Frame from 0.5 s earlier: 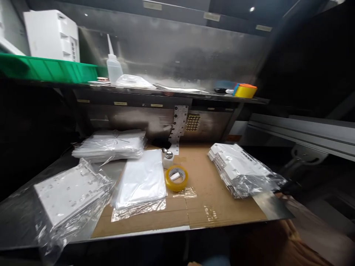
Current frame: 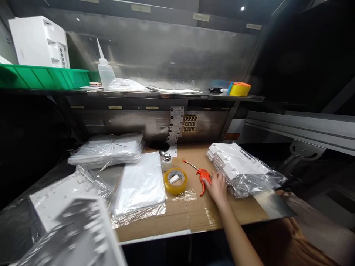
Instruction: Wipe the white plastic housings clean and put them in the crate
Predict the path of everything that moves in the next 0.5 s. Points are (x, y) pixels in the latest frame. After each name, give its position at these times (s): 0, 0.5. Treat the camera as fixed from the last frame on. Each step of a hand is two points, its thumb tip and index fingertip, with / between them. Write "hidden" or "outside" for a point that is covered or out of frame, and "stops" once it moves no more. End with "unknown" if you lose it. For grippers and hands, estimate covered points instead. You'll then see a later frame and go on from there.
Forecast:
right hand: (201, 171)/(207, 171) (217, 215)/(208, 211)

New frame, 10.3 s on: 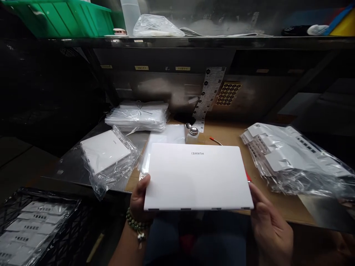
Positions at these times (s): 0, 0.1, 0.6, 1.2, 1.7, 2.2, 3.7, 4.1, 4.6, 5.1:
white plastic housing: (197, 177) (197, 177) (194, 179) (188, 184) (184, 184) (196, 183) (141, 160) (152, 160) (157, 164) (153, 167)
small white wipe: (199, 155) (199, 155) (199, 155) (199, 155) (199, 155) (199, 155) (193, 129) (160, 154) (154, 166) (173, 147)
left hand: (148, 172)/(162, 176) (146, 174)/(160, 178) (144, 174)/(160, 176) (138, 187)/(148, 183) (154, 166)/(158, 164) (164, 187)/(175, 184) (125, 182)/(125, 172) (140, 184)/(142, 173) (144, 189)/(149, 179) (139, 191)/(145, 183)
right hand: (252, 205)/(254, 187) (254, 208)/(250, 189) (247, 208)/(248, 190) (246, 214)/(247, 194) (238, 209)/(237, 191) (238, 191)/(235, 182) (195, 129)/(194, 133) (167, 152)/(167, 149) (163, 170)/(156, 166) (178, 150)/(174, 150)

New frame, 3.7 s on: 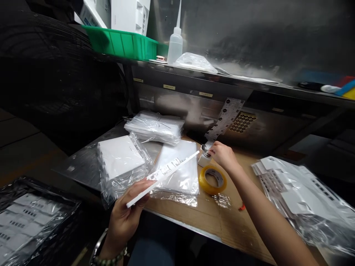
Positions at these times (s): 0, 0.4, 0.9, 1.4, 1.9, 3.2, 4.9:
white plastic housing: (164, 176) (176, 178) (180, 183) (176, 186) (176, 192) (197, 187) (179, 213)
small white wipe: (209, 151) (192, 176) (189, 189) (205, 172) (252, 168) (178, 232) (238, 178)
left hand: (146, 196)/(149, 186) (159, 202)/(167, 191) (162, 208)/(174, 199) (158, 209)/(171, 203) (154, 215)/(168, 211) (185, 176)/(189, 164) (148, 202)/(158, 182)
right hand: (210, 151)/(208, 154) (197, 175)/(196, 172) (193, 193)/(188, 189) (206, 175)/(203, 174) (250, 160)/(243, 160) (187, 234)/(181, 232) (248, 184)/(244, 181)

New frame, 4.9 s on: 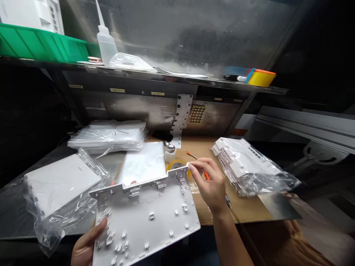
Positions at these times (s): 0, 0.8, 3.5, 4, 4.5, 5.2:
white plastic housing: (145, 218) (159, 233) hidden hidden (117, 249) (204, 199)
small white wipe: (189, 165) (156, 186) (179, 174) stops
left hand: (103, 222)/(117, 195) (158, 213)/(148, 188) unknown
right hand: (193, 167)/(190, 166) (162, 192)/(155, 189) unknown

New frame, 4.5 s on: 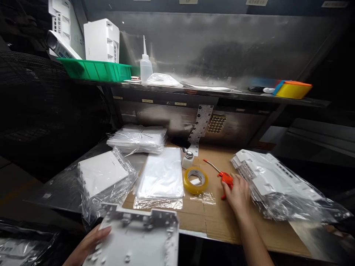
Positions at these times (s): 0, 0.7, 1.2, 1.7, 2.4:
white plastic housing: (139, 238) (222, 211) (223, 213) (212, 218) (153, 204)
clear plastic bag: (161, 176) (161, 176) (165, 172) (162, 174) (157, 159)
left hand: (112, 224)/(114, 225) (154, 195)/(155, 192) (158, 184)/(151, 179) (160, 178)/(158, 177) (165, 172)/(166, 171)
right hand: (219, 177)/(226, 175) (255, 219)/(241, 213) (254, 221)/(242, 215) (243, 221)/(230, 214) (181, 188)/(174, 188)

